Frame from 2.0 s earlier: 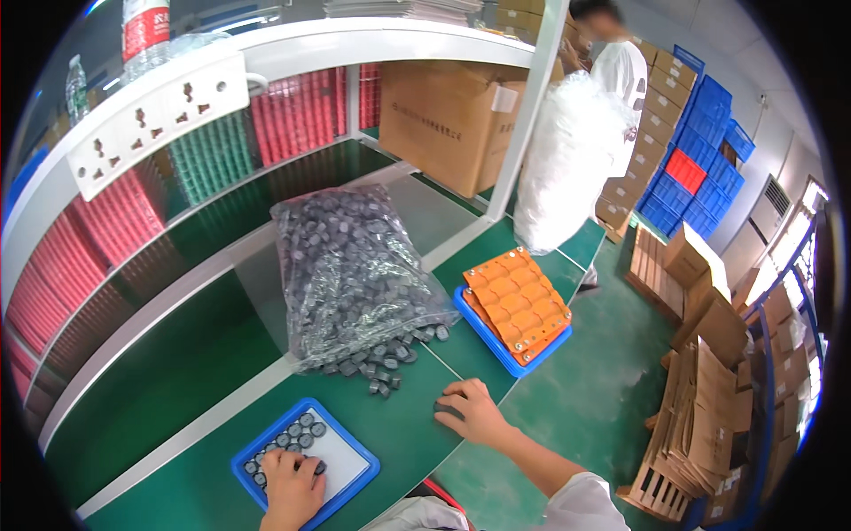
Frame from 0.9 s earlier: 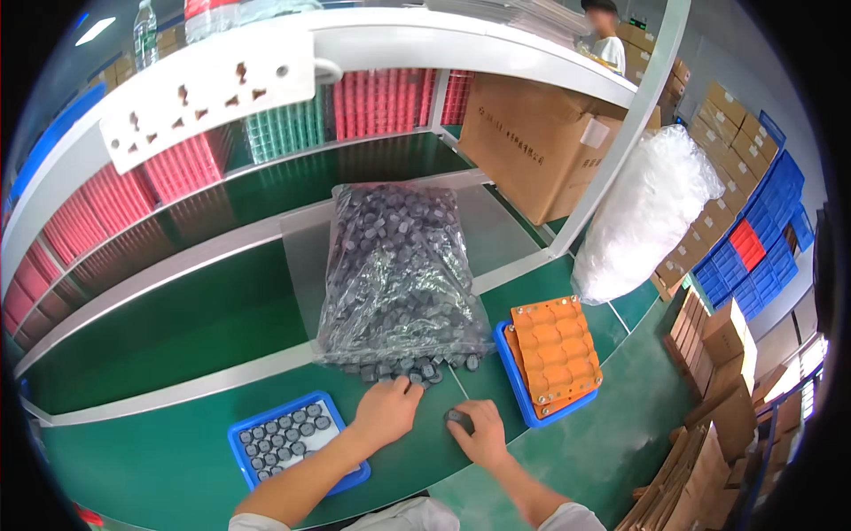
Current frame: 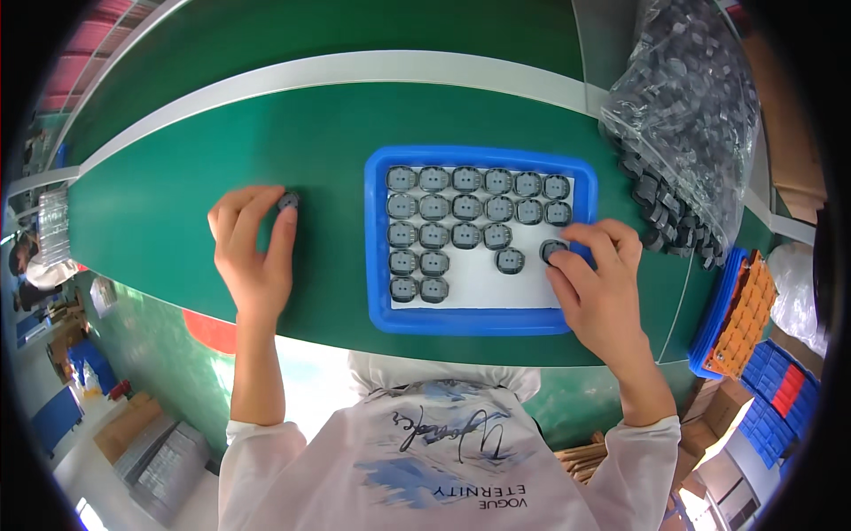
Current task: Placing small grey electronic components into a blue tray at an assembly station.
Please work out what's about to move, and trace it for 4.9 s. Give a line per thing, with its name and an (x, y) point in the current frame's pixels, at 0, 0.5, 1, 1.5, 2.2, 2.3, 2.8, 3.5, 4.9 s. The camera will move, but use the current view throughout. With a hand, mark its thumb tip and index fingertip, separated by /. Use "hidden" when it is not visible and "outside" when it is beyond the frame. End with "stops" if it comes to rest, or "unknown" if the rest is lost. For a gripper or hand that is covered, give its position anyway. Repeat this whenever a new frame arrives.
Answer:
small grey component: (509, 260) (527, 245) (533, 234) stops
small grey component: (289, 200) (300, 196) (300, 196) (294, 208) (328, 225) (330, 224) (324, 218) (317, 217) hidden
small grey component: hidden hidden hidden hidden (637, 259) (618, 267) (618, 267) (618, 267) (535, 229)
left hand: (288, 213)/(281, 194) (481, 258)/(498, 243) (444, 237)/(460, 224) (285, 229)/(284, 196) (347, 232)/(324, 207) (346, 231)/(327, 209) (337, 233)/(329, 218) (330, 226)/(329, 212) (507, 270)/(497, 258)
right hand: (557, 272)/(558, 258) (534, 270)/(525, 254) (555, 264)/(559, 245) (556, 257)/(551, 245) (637, 272)/(635, 260) (629, 273)/(633, 255) (620, 270)/(632, 265) (614, 294)/(623, 279) (563, 244)/(567, 221)

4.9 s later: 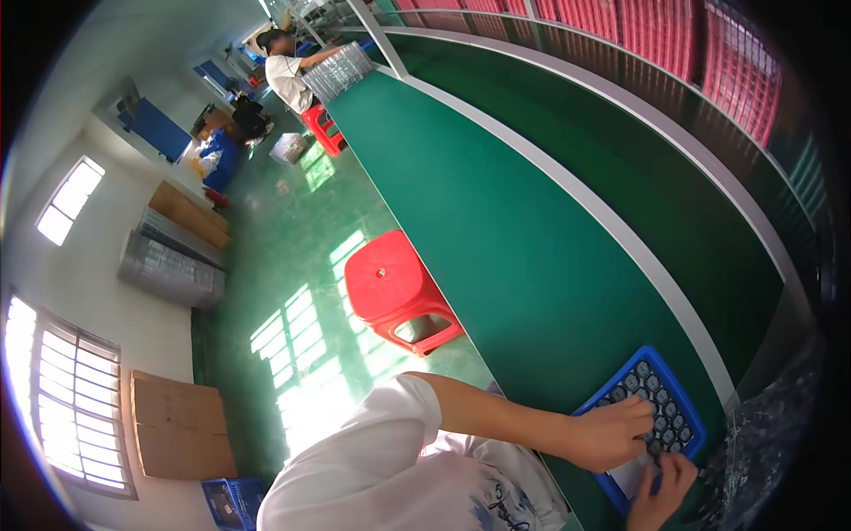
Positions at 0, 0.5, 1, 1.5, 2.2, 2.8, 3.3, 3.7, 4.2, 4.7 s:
small grey component: hidden hidden (660, 519) (662, 513) (642, 473) (643, 472) (652, 468) stops
small grey component: hidden hidden hidden hidden hidden hidden hidden hidden (680, 501) (657, 510)
left hand: (621, 460)/(623, 449) (659, 519)/(670, 509) (658, 493)/(676, 485) (656, 496)/(668, 494) (624, 459)/(634, 457) (623, 461)/(633, 457) (627, 460)/(632, 455) (648, 468)/(665, 464) (713, 445)/(720, 440) (583, 327)/(601, 314)
right hand: (654, 470)/(668, 459) (655, 527)/(668, 521) (646, 525)/(657, 524) (647, 523)/(658, 521) (631, 489)/(639, 485) (632, 487)/(642, 483) (641, 484)/(647, 485) (685, 489)/(697, 482) (666, 509)/(679, 497) (644, 519)/(665, 506)

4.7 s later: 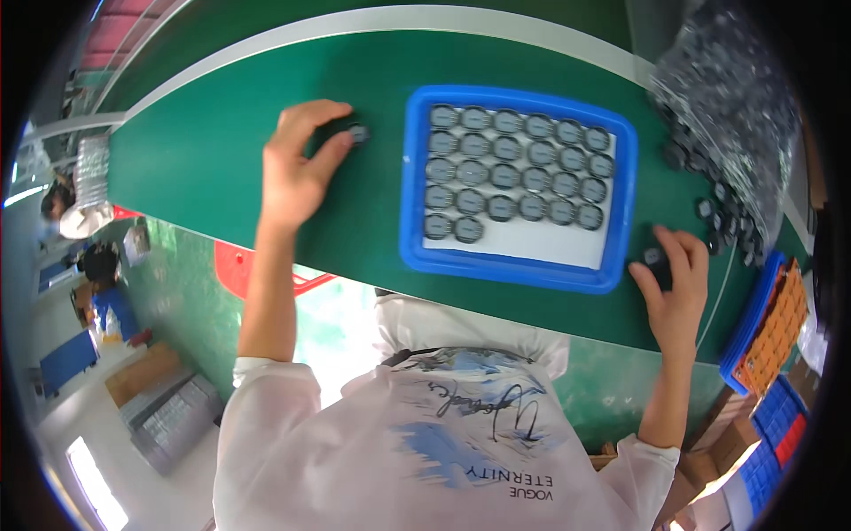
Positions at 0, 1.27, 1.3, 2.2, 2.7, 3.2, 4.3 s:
blue plastic tray: (519, 187) (519, 187) (519, 187) (519, 187) (519, 187) (519, 187) (522, 155)
small grey component: (356, 134) (493, 232) (500, 231) hidden hidden hidden (496, 197)
small grey component: (653, 256) (532, 225) stops
small grey component: hidden hidden hidden (606, 241) (548, 240) (550, 237) (555, 211)
small grey component: hidden hidden hidden (658, 223) (585, 248) (578, 242) (585, 216)
left hand: (347, 144)/(347, 116) (499, 251)/(499, 245) (505, 248)/(505, 242) (589, 254)/(609, 246) (526, 257)/(534, 248) (536, 253)/(540, 244) (355, 140)/(377, 112)
right hand: (649, 270)/(662, 242) (571, 253)/(575, 240) (591, 243)/(599, 226) (657, 246)/(664, 224) (595, 276)/(597, 264) (587, 263)/(591, 257) (623, 202)/(619, 186)

